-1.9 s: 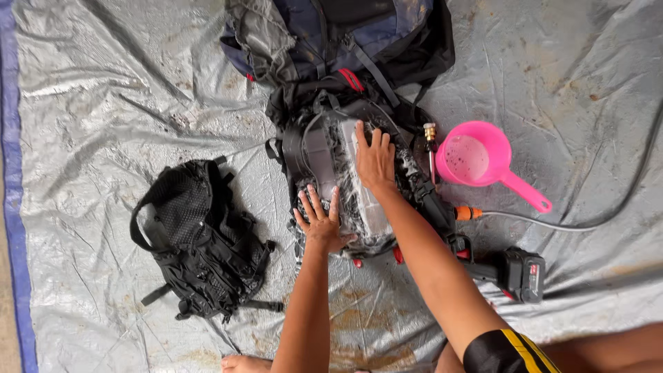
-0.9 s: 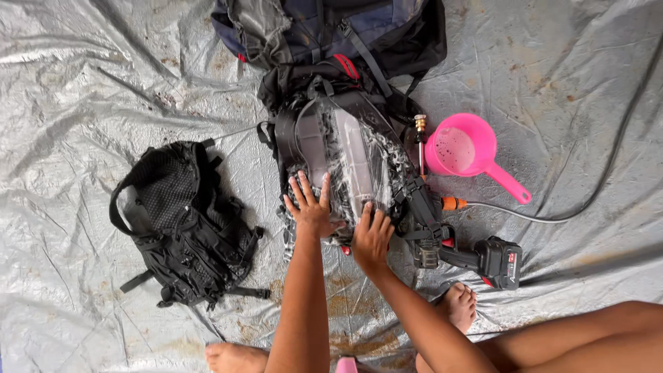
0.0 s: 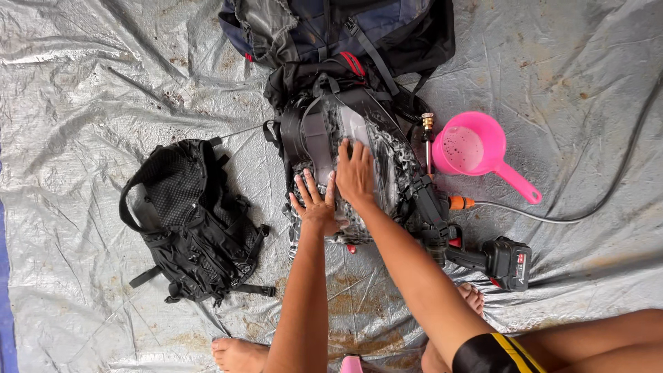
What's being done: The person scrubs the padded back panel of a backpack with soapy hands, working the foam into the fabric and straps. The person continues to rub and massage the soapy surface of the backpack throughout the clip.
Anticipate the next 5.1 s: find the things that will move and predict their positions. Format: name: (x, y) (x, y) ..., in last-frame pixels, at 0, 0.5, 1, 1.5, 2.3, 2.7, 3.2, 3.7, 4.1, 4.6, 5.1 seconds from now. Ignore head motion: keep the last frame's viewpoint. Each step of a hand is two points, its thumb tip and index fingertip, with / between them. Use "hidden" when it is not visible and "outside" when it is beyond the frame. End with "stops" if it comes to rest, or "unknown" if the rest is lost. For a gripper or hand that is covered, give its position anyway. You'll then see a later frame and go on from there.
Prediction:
small dark scrub brush: (350, 150) (371, 189) (375, 204) (379, 148) (392, 161) (382, 187) hidden hidden hidden (359, 148) hidden
left hand: (348, 225)/(331, 174) (346, 224)/(332, 173) (349, 223)/(333, 171) (349, 225)/(332, 172) (350, 224)/(333, 170) (349, 223)/(333, 170) (349, 222)/(333, 168) (349, 221)/(334, 167) (349, 222)/(333, 167) (352, 193)/(331, 166) (335, 192)/(324, 182)
right hand: (341, 158)/(346, 141) (362, 194)/(365, 179) (365, 208)/(370, 191) (368, 153)/(376, 139) (382, 163)/(392, 151) (375, 190)/(380, 177) (406, 158)/(425, 133) (351, 139)/(368, 122) (358, 179)/(379, 167) (348, 153)/(362, 144) (348, 155)/(364, 142)

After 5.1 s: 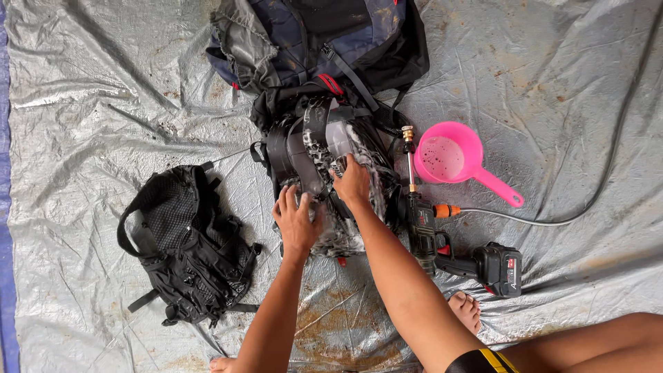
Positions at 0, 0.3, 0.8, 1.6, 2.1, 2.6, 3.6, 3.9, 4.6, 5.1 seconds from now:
left hand: (321, 207)/(308, 198) (338, 222)/(329, 191) (345, 230)/(335, 192) (344, 230)/(337, 189) (342, 231)/(335, 190) (338, 231)/(332, 199) (338, 229)/(333, 192) (340, 230)/(331, 198) (339, 228)/(332, 195) (339, 230)/(333, 191)
right hand: (332, 170)/(347, 157) (332, 170)/(347, 158) (341, 198)/(354, 172) (427, 169)/(430, 160) (343, 164)/(351, 139) (331, 191)/(329, 168) (337, 200)/(336, 178) (325, 173)/(328, 152) (325, 166)/(326, 146) (342, 192)/(342, 170)

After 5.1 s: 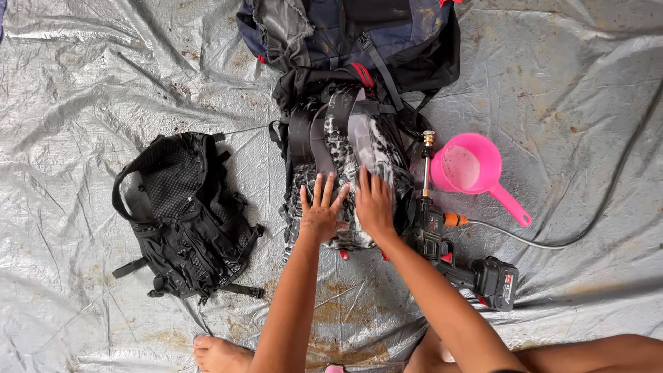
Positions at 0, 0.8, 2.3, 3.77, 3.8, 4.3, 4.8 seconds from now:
left hand: (348, 225)/(348, 186) (349, 226)/(343, 193) (348, 225)/(342, 190) (348, 241)/(339, 184) stops
right hand: (358, 187)/(362, 166) (344, 161)/(351, 139) (339, 168)/(343, 146) (353, 213)/(349, 191) (353, 212)/(349, 191) (359, 202)/(354, 182) (336, 175)/(332, 154)

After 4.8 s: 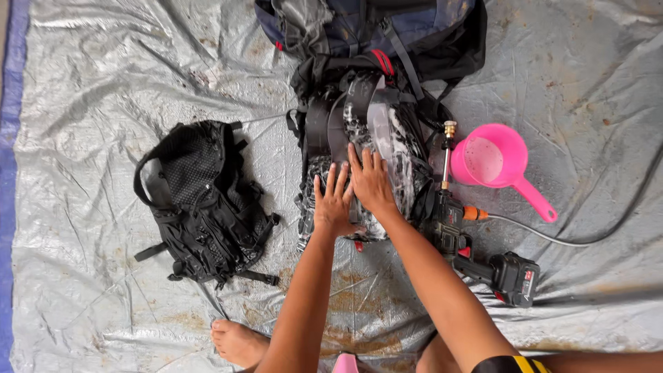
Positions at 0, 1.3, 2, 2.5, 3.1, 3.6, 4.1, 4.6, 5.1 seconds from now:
small dark scrub brush: hidden (376, 149) (382, 158) (377, 143) (381, 145) (387, 182) (390, 187) (385, 157) (379, 139)
right hand: (353, 165)/(350, 144) (367, 157)/(369, 135) (371, 165)/(374, 144) (369, 152)/(369, 131) (370, 153)/(374, 132) (376, 190)/(377, 168) (377, 195)/(382, 173) (371, 166)/(379, 143) (367, 147)/(373, 126)

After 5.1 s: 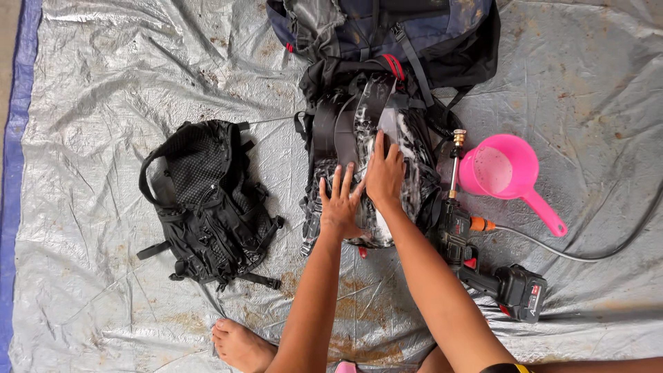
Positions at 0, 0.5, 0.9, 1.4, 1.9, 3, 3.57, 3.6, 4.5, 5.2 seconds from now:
small dark scrub brush: (386, 145) (388, 178) (382, 188) (378, 151) (377, 145) (386, 191) (388, 197) (387, 196) (390, 153) (391, 149)
right hand: (374, 152)/(381, 131) (377, 186)/(383, 162) (374, 199)/(375, 176) (364, 161)/(371, 138) (366, 155)/(367, 136) (375, 197)/(377, 180) (378, 201)/(379, 182) (379, 203)/(380, 184) (377, 159)/(384, 142) (378, 154)/(386, 139)

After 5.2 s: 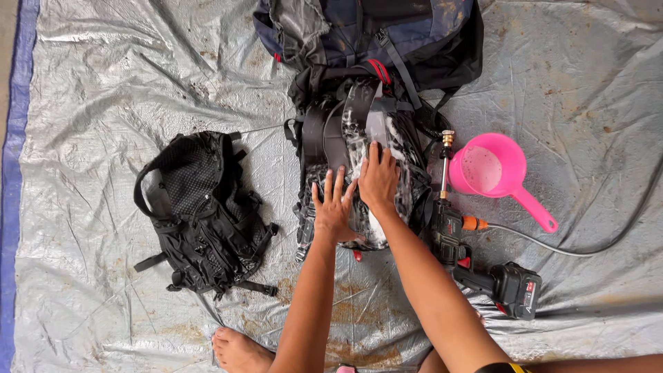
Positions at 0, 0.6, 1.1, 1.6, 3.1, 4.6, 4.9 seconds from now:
small dark scrub brush: (379, 152) (381, 165) (381, 183) (384, 200) (355, 174) stops
left hand: (362, 240)/(356, 178) (361, 238)/(355, 178) (357, 237)/(356, 179) (359, 240)/(358, 180) (347, 220)/(339, 194) stops
right hand: (366, 158)/(374, 142) (367, 169)/(378, 155) (367, 187)/(376, 170) (371, 203)/(378, 187) (358, 180)/(338, 174) (359, 176)/(345, 170) (361, 179)/(344, 176)

